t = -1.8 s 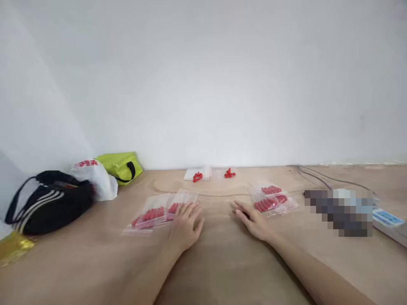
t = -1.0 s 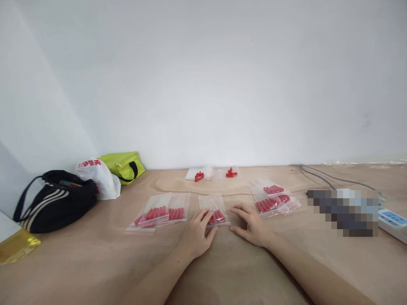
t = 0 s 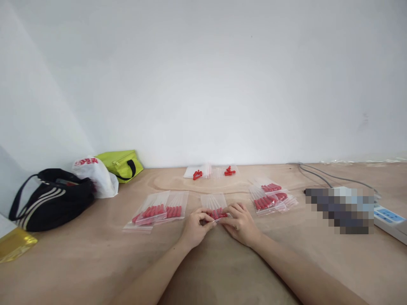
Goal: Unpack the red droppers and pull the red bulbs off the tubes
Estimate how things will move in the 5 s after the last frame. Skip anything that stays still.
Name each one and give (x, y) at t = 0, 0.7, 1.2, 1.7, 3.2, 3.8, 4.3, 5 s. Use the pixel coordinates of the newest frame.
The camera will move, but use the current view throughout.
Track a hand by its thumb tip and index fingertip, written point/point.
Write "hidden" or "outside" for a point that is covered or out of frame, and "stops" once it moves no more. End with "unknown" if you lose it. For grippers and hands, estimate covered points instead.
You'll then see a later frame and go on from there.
clear zip bag for red droppers: (214, 208) (214, 207) (215, 206) (216, 212) (215, 218) (215, 220) (213, 218) (215, 216)
bunch of red-bulb droppers: hidden hidden hidden hidden hidden (221, 219) (229, 210) (253, 190)
left hand: (215, 223)/(216, 224) (214, 218)/(217, 223) (214, 218)/(216, 224) (209, 214)/(212, 208) (212, 227)/(216, 215) (211, 223)/(216, 215) (208, 221)/(211, 215) (209, 223)/(213, 213)
right hand: (223, 221)/(218, 223) (222, 218)/(216, 222) (217, 221)/(215, 227) (223, 227)/(221, 231) (228, 226)/(226, 214) (227, 228)/(225, 222) (231, 215)/(232, 210) (257, 195)/(249, 192)

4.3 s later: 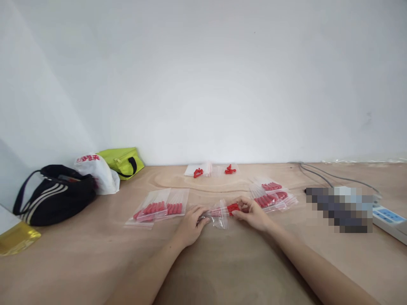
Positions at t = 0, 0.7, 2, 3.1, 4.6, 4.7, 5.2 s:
clear zip bag for red droppers: (213, 215) (215, 214) (215, 217) (209, 209) (190, 209) stops
clear zip bag for red droppers: (177, 202) (177, 202) (177, 202) (177, 202) (177, 199) (173, 197) (203, 203)
bunch of red-bulb droppers: (229, 208) (254, 189) (248, 201) stops
bunch of red-bulb droppers: hidden (217, 210) (222, 216) (237, 200) (241, 202) stops
red-bulb dropper: hidden hidden hidden (231, 203) (219, 197) (219, 197) (225, 199)
left hand: (208, 219)/(211, 213) (209, 220)/(213, 210) (211, 225)/(216, 214) (211, 221)/(209, 211) (170, 208)/(168, 212) (171, 198)/(170, 203) (206, 211)/(208, 217)
right hand: (231, 213)/(232, 208) (257, 193)/(249, 190) (225, 219)/(230, 217) (241, 206)/(234, 203) (212, 246)/(207, 224) (207, 249)/(203, 226) (213, 218)/(210, 207)

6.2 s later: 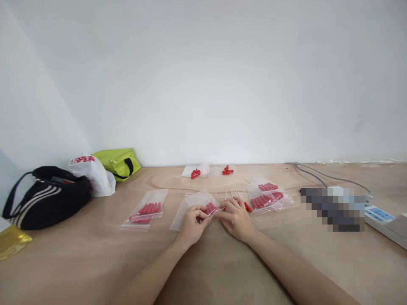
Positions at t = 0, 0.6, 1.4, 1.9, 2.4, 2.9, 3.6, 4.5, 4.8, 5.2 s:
clear zip bag for red droppers: (203, 206) (203, 206) (209, 218) (212, 223) stops
bunch of red-bulb droppers: hidden hidden hidden hidden hidden (217, 221) (223, 222) (261, 187) (249, 199) (247, 201)
left hand: (209, 219)/(209, 221) (209, 215)/(213, 219) (200, 214)/(205, 203) (204, 230)/(212, 214) (209, 221)/(211, 215) stops
right hand: (219, 216)/(214, 216) (215, 215)/(213, 218) (224, 225)/(227, 230) (220, 236)/(217, 222) (225, 236)/(218, 220) (224, 229)/(219, 223) (226, 228)/(219, 223) (254, 188)/(253, 187) (249, 199)/(244, 196) (244, 200)/(246, 199)

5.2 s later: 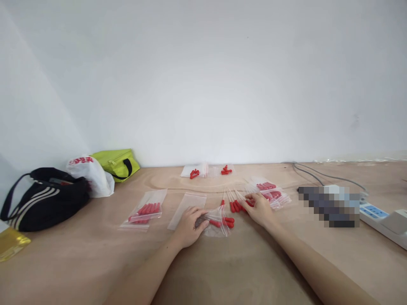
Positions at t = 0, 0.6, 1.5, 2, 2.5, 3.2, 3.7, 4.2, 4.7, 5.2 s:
clear zip bag for red droppers: (213, 223) (212, 223) (213, 223) (213, 224) (214, 224) (214, 224) (205, 226) (189, 219) (180, 213) (177, 213)
red-bulb dropper: (223, 202) (223, 202) (223, 202) (223, 202) (223, 202) (223, 202) (223, 202) (223, 202) (223, 202) (210, 196)
bunch of red-bulb droppers: (225, 221) (226, 221) (227, 218) (234, 222) (260, 188) (244, 203) (245, 203) (245, 203) (245, 203) hidden
left hand: (208, 222)/(210, 215) (207, 222)/(209, 214) (206, 222)/(210, 214) (206, 222)/(210, 213) (207, 227)/(216, 216) (206, 217)/(209, 209) (207, 212)/(204, 213) (178, 210)/(180, 205) (186, 206)/(183, 197) (145, 221)/(157, 206)
right hand: (242, 199)/(244, 199) (228, 229)/(226, 221) (230, 223)/(228, 221) (235, 228)/(229, 225) (263, 191)/(260, 191) (238, 205)/(239, 204) (222, 233)/(219, 229) (222, 233)/(220, 230) (223, 233)/(220, 229) (213, 205)/(207, 202)

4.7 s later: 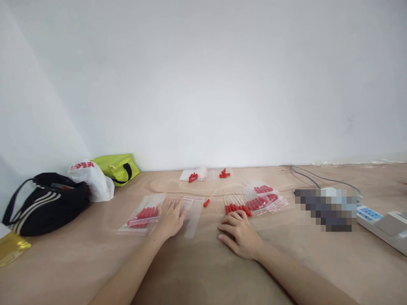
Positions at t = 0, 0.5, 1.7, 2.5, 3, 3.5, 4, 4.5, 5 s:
clear zip bag for red droppers: (149, 210) (149, 211) (198, 212) (199, 213) (199, 214) (199, 213) (199, 214) (201, 224) (202, 228)
red-bulb dropper: (209, 201) (208, 199) (220, 207) stops
left hand: (185, 209)/(183, 201) (144, 225)/(157, 209) (207, 222)/(212, 225) (208, 228)/(206, 230) (209, 224)/(213, 224) (206, 219)/(209, 225) (203, 219)/(206, 225) (198, 216)/(203, 212) (199, 233)/(202, 213)
right hand: (221, 236)/(218, 233) (211, 208)/(206, 205) (225, 219)/(222, 217) (215, 218)/(211, 215) (214, 219)/(213, 224) (212, 219)/(210, 223) (211, 221)/(209, 225) (216, 228)/(214, 233) (218, 225)/(212, 219)

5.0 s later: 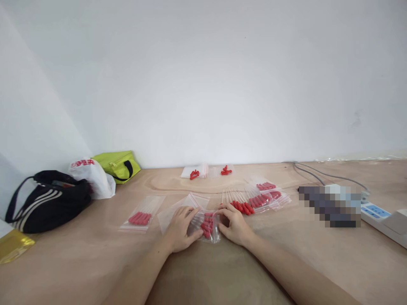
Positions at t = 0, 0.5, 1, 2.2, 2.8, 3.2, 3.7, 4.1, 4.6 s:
bunch of red-bulb droppers: hidden hidden (208, 227) (244, 185) (237, 203) stops
bunch of red-bulb droppers: hidden hidden hidden (203, 229) (204, 228) (204, 226) (206, 229) (206, 227) (214, 221)
left hand: (201, 230)/(203, 210) (202, 236)/(198, 225) (203, 237)/(197, 226) (201, 233)/(199, 218) (201, 233)/(199, 215) (201, 233)/(203, 219) (201, 234)/(204, 213) (201, 233)/(203, 211) (201, 235)/(204, 209)
right hand: (220, 223)/(213, 216) (212, 231)/(208, 219) (211, 234)/(208, 229) (246, 188)/(244, 187) (230, 209)/(232, 206) (217, 223)/(216, 225) (209, 244)/(205, 227) (208, 242)/(206, 215) (217, 230)/(212, 225)

